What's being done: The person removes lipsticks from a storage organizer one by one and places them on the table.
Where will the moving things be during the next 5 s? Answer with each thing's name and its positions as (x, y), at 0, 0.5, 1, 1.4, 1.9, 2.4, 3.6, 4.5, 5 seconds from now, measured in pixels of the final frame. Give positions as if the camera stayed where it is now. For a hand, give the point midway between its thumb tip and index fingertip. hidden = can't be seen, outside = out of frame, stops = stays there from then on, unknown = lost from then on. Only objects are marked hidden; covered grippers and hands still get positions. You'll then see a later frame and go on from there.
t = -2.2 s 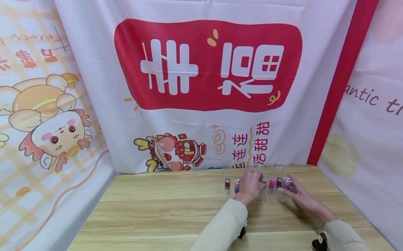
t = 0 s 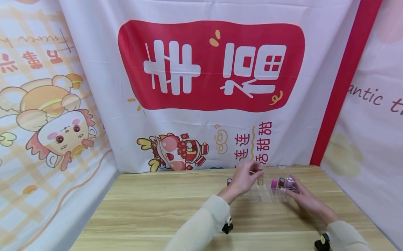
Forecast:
slim beige lipstick: (261, 178) (255, 178) (250, 175) (244, 174) (237, 174) (229, 174) (221, 180) (221, 186) (221, 187)
left hand: (259, 170) (254, 170) (248, 167) (242, 166) (235, 166) (228, 166) (219, 174) (219, 179) (219, 181)

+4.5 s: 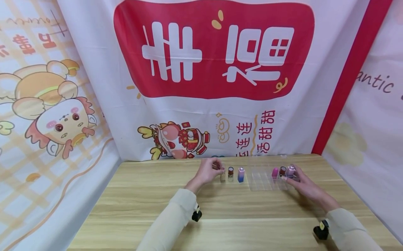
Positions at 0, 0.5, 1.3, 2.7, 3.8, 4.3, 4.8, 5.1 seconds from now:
left hand: (220, 169) (220, 171) (219, 168) (232, 162) (255, 163) (261, 165) (266, 167) (270, 169)

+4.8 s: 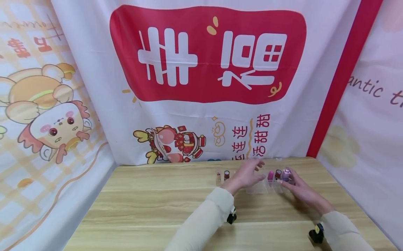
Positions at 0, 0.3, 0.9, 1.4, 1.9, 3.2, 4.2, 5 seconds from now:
bright pink lipstick: (271, 176) (271, 176) (271, 176) (271, 175) (271, 176) (269, 170) (260, 168) (254, 168)
left hand: (262, 170) (265, 172) (268, 174) (270, 175) (270, 176) (269, 166) (260, 162) (254, 162)

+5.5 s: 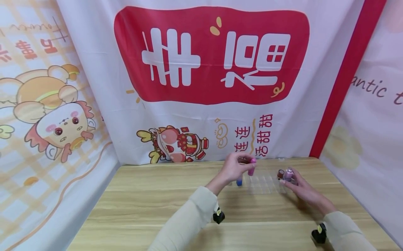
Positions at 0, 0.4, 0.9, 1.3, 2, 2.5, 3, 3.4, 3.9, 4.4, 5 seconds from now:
bright pink lipstick: (252, 167) (246, 168) (238, 168) (229, 169) (216, 169) (211, 171) (212, 175) (212, 177) stops
left hand: (252, 162) (246, 163) (238, 163) (229, 163) (215, 164) (210, 166) (210, 170) (210, 173) (210, 175) (207, 171) (206, 169)

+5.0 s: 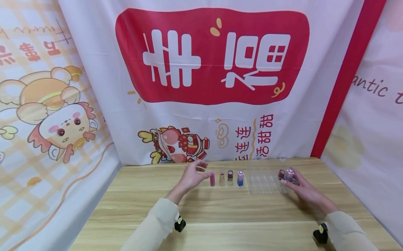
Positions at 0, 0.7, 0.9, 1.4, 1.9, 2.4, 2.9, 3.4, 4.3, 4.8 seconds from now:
left hand: (207, 169) (218, 170) (224, 171) (242, 170) (249, 170) (259, 171) (269, 170) (275, 169) (279, 175) (279, 172)

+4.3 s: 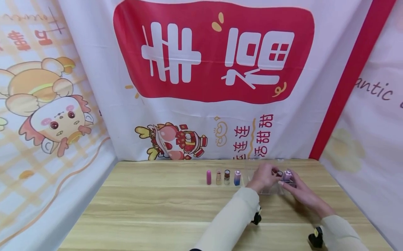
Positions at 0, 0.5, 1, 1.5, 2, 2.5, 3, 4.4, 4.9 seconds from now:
lipstick with dark brown cap: (279, 175) (279, 175) (279, 169) (277, 166) (269, 167) (259, 169) (250, 169) (218, 175) (207, 177)
left hand: (277, 176) (277, 173) (278, 167) (277, 162) (269, 165) (259, 166) (250, 167) (217, 172) (206, 174)

